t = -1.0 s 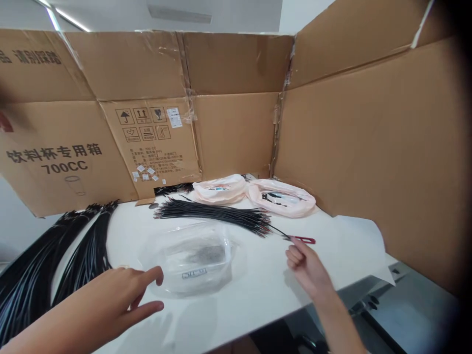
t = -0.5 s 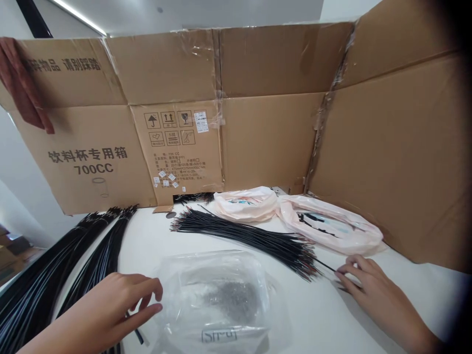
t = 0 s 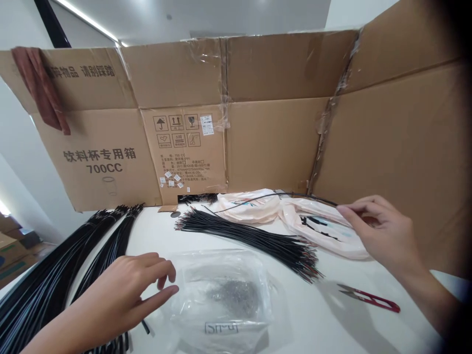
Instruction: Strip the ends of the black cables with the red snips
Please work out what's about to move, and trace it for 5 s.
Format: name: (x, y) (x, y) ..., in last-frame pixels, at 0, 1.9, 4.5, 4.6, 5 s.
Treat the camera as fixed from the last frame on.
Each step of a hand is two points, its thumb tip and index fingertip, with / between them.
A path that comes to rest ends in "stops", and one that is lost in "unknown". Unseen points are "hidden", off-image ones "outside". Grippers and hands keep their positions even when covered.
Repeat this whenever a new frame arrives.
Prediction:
red snips: (369, 298) hidden hidden (310, 278) (225, 243)
single black cable: (277, 194) (142, 284) (128, 298) (128, 295) (130, 255)
left hand: (175, 285)/(169, 287) (141, 286)/(137, 305) (166, 334)/outside (174, 323)/(161, 349) (176, 282)/(170, 297)
right hand: (339, 205)/(340, 211) (119, 277)/(155, 286) unknown

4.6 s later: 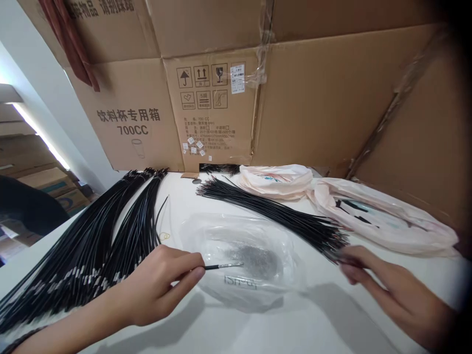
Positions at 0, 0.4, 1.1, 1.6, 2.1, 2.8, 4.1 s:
red snips: (350, 261) (256, 208) (253, 219) (242, 223) (247, 215) (244, 226) (247, 212)
single black cable: (158, 239) (158, 204) (189, 167) (178, 167) (183, 173) (176, 172) (180, 174)
left hand: (198, 270)/(187, 287) (201, 236)/(194, 248) (225, 196)/(202, 212) (218, 193)/(198, 209) (223, 202)/(204, 217) (218, 197)/(197, 211) (223, 193)/(200, 209)
right hand: (345, 265)/(338, 267) (236, 226)/(260, 215) (236, 241)/(255, 233) (226, 240)/(246, 235) (225, 230)/(245, 227) (237, 240)/(244, 236) (228, 224)/(234, 222)

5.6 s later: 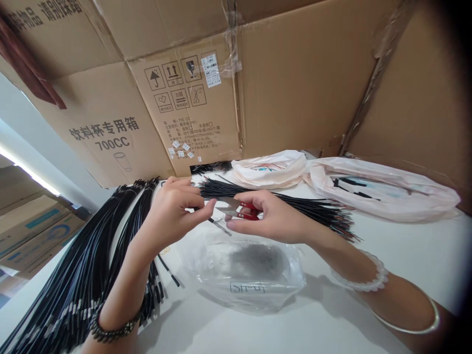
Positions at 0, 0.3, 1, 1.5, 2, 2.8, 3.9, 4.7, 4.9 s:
red snips: (243, 210) (244, 210) (241, 222) (239, 219) (242, 221) (259, 219) (235, 226) (246, 212) (243, 218)
single black cable: (211, 220) (210, 221) (208, 224) (214, 232) (216, 234) (216, 234) (219, 235) (213, 231) (212, 227)
left hand: (216, 200)/(188, 218) (215, 201)/(189, 220) (215, 204)/(186, 221) (216, 209)/(195, 227) (220, 212)/(190, 228) (218, 212)/(190, 228) (214, 222)/(217, 240) (209, 231)/(215, 229) (208, 229)/(216, 226)
right hand: (224, 230)/(236, 223) (222, 220)/(242, 225) (224, 230)/(233, 227) (217, 246)/(232, 240) (229, 226)/(233, 233) (222, 236)/(222, 242) (234, 253)/(223, 258) (227, 245)/(228, 243) (228, 249)/(219, 253)

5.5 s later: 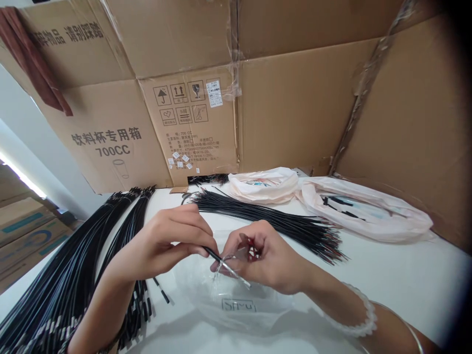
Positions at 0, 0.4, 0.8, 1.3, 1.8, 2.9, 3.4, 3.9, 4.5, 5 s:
red snips: (247, 252) (257, 240) (256, 266) (247, 222) (260, 213) (250, 232) (269, 214) (261, 260) (246, 223) (247, 216)
single black cable: (211, 253) (176, 190) (164, 206) (158, 204) (183, 220) (206, 236) (202, 242) (221, 257) (217, 251) (210, 238)
left hand: (208, 252)/(218, 255) (205, 246)/(215, 247) (210, 245)/(219, 255) (204, 245)/(217, 250) (185, 222)/(199, 228) (207, 240)/(209, 246) (204, 246)/(209, 255) (224, 260)/(221, 272) (218, 255)/(218, 263) (213, 243)/(214, 248)
right hand: (214, 289)/(227, 277) (225, 263)/(215, 244) (232, 270)/(223, 271) (226, 243)/(228, 243) (231, 215)/(220, 216) (218, 250)/(224, 248) (242, 225)/(239, 218) (238, 266)/(237, 272) (225, 258)/(231, 248) (223, 242)/(219, 234)

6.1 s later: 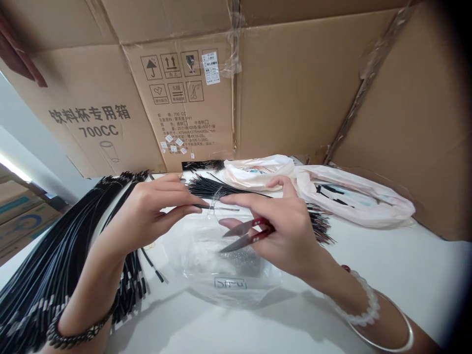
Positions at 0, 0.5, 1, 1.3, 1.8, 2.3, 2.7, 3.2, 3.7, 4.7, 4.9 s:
red snips: (252, 231) (236, 255) (240, 260) (252, 257) (236, 256) (279, 209) (272, 224) (245, 241) (233, 241) (252, 245) (243, 243)
single black cable: (201, 206) (204, 210) (208, 207) (214, 203) (209, 199) (187, 183) (139, 168) (159, 160) (181, 165) (129, 205) (122, 225)
left hand: (200, 210)/(208, 207) (200, 214)/(205, 213) (207, 210)/(197, 225) (214, 205)/(213, 209) (211, 197)/(202, 205) (188, 185)/(184, 191) (194, 204)/(198, 218) (198, 223)/(194, 236) (201, 227)/(195, 240) (188, 239)/(172, 219) (184, 261)/(178, 214)
right hand: (230, 215)/(222, 205) (233, 218)/(221, 223) (242, 214)/(232, 217) (236, 208)/(236, 223) (230, 212)/(234, 230) (255, 192)/(259, 203) (262, 230)/(272, 232) (252, 239)/(254, 241) (251, 238)/(240, 236) (244, 255)/(257, 252) (251, 268)/(250, 254)

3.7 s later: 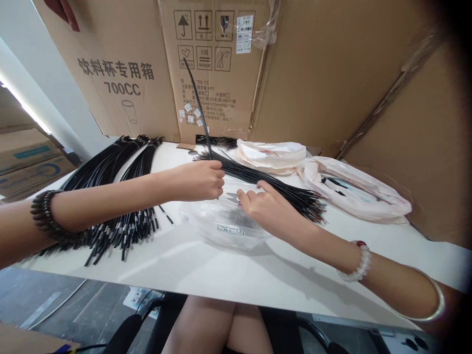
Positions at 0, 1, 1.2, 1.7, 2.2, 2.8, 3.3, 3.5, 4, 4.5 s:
red snips: (237, 200) (254, 203) (245, 204) (264, 187) (262, 202) (206, 219) (212, 222) (215, 224) (221, 227) (272, 207)
single black cable: (204, 123) (155, 149) (146, 168) (116, 121) (130, 149) (137, 160) (128, 138) (126, 139) (110, 137) (109, 142)
clear plastic bag with scraps: (227, 216) (227, 216) (227, 216) (226, 197) (235, 214) (234, 231) (227, 220) (224, 218) (216, 219) (233, 211)
left hand: (212, 183)/(205, 192) (199, 191)/(189, 170) (192, 211)/(193, 170) (167, 175)/(178, 136) (185, 190)/(172, 171) (184, 185)/(174, 187) (178, 172)/(169, 169) (177, 174)/(168, 171) (172, 169)/(161, 167) (168, 171)/(157, 169)
right hand: (255, 198)/(244, 198) (246, 210)/(257, 209) (249, 224)/(250, 212) (281, 205)/(279, 195) (283, 219)/(276, 209) (205, 227)/(213, 225) (220, 239)/(222, 242) (220, 230)/(220, 234) (225, 238)/(224, 225) (285, 220)/(284, 215)

